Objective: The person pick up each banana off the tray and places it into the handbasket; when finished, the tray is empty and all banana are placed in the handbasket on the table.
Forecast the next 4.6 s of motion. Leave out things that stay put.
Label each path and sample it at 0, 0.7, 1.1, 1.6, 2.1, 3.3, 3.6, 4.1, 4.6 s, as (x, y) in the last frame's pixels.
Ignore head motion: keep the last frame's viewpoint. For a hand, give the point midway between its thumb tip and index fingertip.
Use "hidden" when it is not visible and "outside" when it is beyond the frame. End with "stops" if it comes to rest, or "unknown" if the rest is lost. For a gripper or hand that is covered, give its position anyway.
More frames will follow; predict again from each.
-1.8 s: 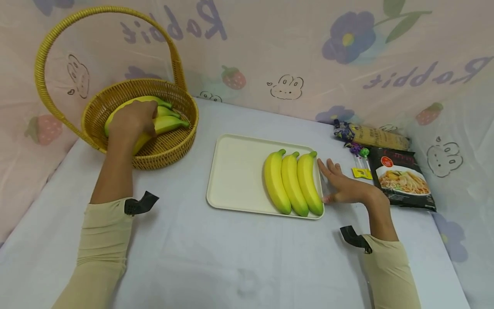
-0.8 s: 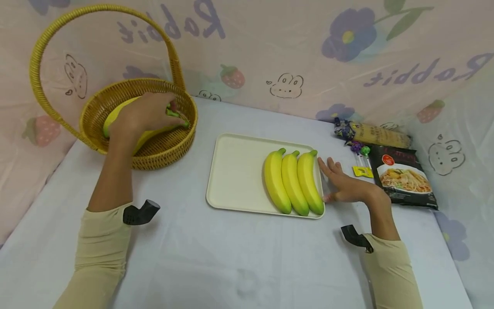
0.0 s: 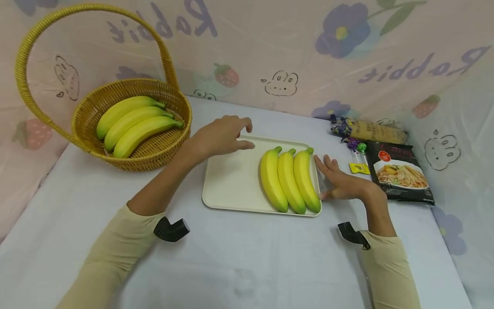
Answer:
yellow banana with green tips: (269, 179) (269, 179) (269, 179) (270, 180) (264, 179) (245, 151) (232, 137) (202, 116) (160, 100)
left hand: (253, 140) (276, 159) (277, 162) (278, 163) (273, 163) (259, 139) (248, 129) (227, 112) (192, 84)

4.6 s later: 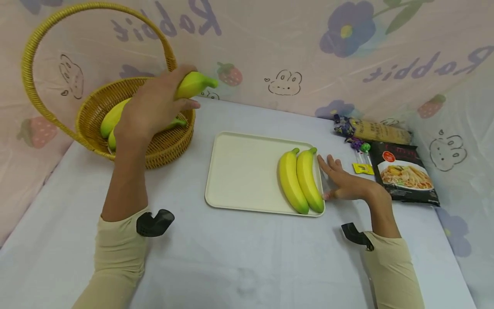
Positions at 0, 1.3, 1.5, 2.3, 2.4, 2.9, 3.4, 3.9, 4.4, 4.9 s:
yellow banana with green tips: (164, 99) (124, 94) (126, 97) (122, 92) stops
left hand: (196, 83) (123, 90) (119, 91) (106, 87) (109, 88) (110, 91) (115, 88) (138, 76) (162, 75) (187, 79)

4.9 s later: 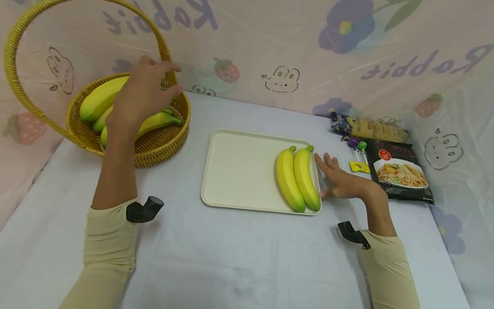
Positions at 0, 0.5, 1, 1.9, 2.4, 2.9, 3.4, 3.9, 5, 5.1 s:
yellow banana with green tips: (285, 179) (285, 179) (285, 179) (285, 179) (287, 180) (274, 176) (257, 166) (251, 151) (233, 127) (230, 124)
left hand: (182, 75) (218, 93) (259, 127) (289, 180) (289, 179) (284, 180) (266, 165) (257, 152) (236, 133) (232, 130)

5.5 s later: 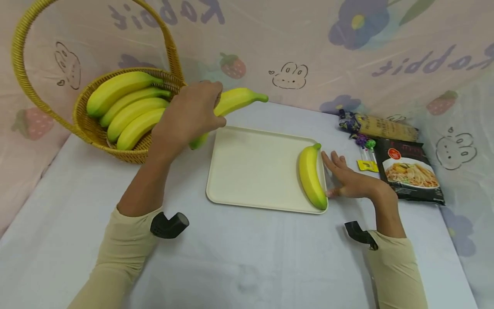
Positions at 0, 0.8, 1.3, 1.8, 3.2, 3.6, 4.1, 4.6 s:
yellow banana with green tips: (218, 106) (169, 82) (139, 73) (129, 84) (130, 94) stops
left hand: (218, 115) (173, 76) (140, 70) (132, 81) (134, 87) (137, 86) (158, 81) (199, 87)

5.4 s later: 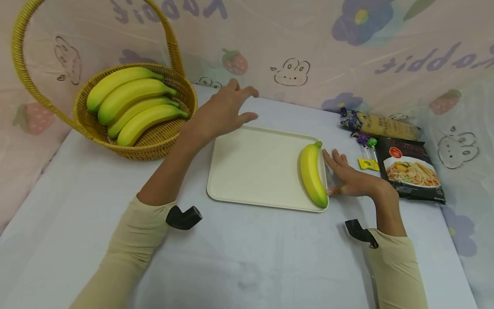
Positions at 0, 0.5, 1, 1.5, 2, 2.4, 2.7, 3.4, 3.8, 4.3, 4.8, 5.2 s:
yellow banana with green tips: (310, 173) (310, 173) (310, 173) (306, 174) (289, 168) (281, 156) (264, 143) (242, 115) (218, 96) (184, 82) (153, 72) (136, 80)
left hand: (260, 107) (300, 134) (320, 167) (314, 179) (302, 175) (291, 167) (275, 149) (254, 113) (233, 95) (202, 75) (168, 65) (145, 73)

